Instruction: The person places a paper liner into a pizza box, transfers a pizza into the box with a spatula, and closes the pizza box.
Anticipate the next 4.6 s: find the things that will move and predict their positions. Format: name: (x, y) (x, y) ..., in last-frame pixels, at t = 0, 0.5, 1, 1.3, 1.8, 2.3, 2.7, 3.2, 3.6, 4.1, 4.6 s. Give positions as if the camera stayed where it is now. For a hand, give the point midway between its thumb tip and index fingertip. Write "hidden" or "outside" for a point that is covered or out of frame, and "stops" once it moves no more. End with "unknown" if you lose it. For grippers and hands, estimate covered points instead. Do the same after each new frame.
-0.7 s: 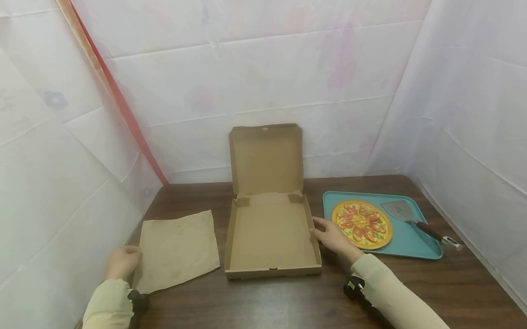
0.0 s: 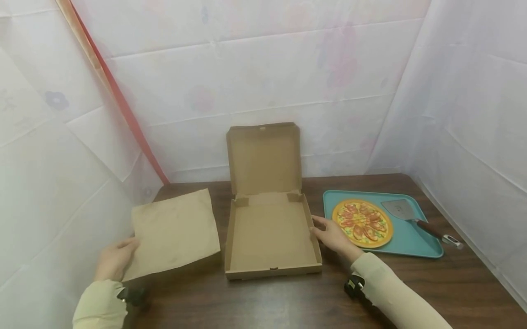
brown paper liner: (174, 234) (216, 222) (240, 226) (248, 227) (259, 228) (264, 230) (266, 233) (268, 234) stops
left hand: (129, 240) (170, 226) (196, 226) (204, 225) (214, 226) (220, 227) (222, 226) (224, 225) (227, 225) (227, 232) (227, 235)

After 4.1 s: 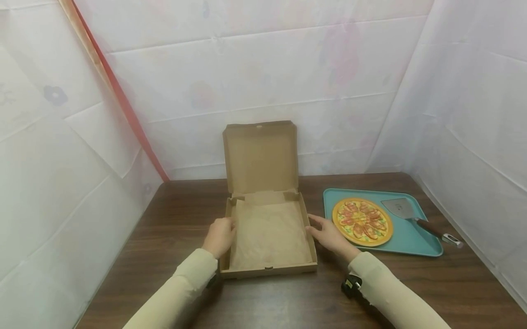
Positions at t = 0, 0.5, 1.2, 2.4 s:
left hand: (227, 231) (226, 233) (230, 237) (250, 212)

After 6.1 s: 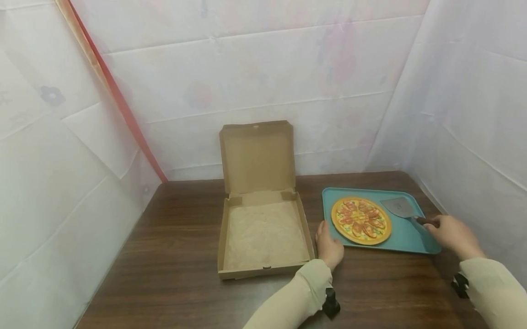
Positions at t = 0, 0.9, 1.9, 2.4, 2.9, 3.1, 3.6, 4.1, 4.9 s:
metal spatula with wooden handle: (413, 217) (429, 217) (427, 232) (422, 232) (421, 231) (422, 232) (418, 231) (406, 228) (400, 226)
right hand: (424, 226) (450, 222) (453, 234) (447, 234) (446, 234) (446, 235) (442, 233) (427, 230) (411, 230)

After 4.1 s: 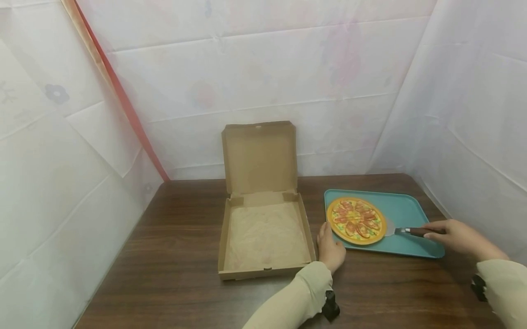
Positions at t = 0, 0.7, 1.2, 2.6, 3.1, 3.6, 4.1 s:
left hand: (327, 231) (326, 233) (326, 233) (323, 233) (322, 242) (325, 245) unknown
right hand: (418, 233) (402, 232) (399, 233) (398, 234) (400, 234) (402, 232) unknown

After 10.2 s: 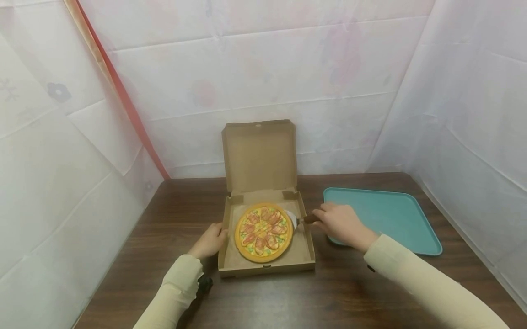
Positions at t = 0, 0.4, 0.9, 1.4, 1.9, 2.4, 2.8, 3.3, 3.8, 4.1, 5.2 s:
metal spatula with wooden handle: (297, 221) (300, 217) (303, 213) (304, 211) (304, 208) (306, 204) (312, 196) (334, 189) (366, 189) (384, 192) (415, 216)
right hand: (308, 220) (311, 218) (314, 214) (314, 212) (315, 209) (317, 205) (323, 202) (349, 195) (381, 196) (399, 202) (434, 224)

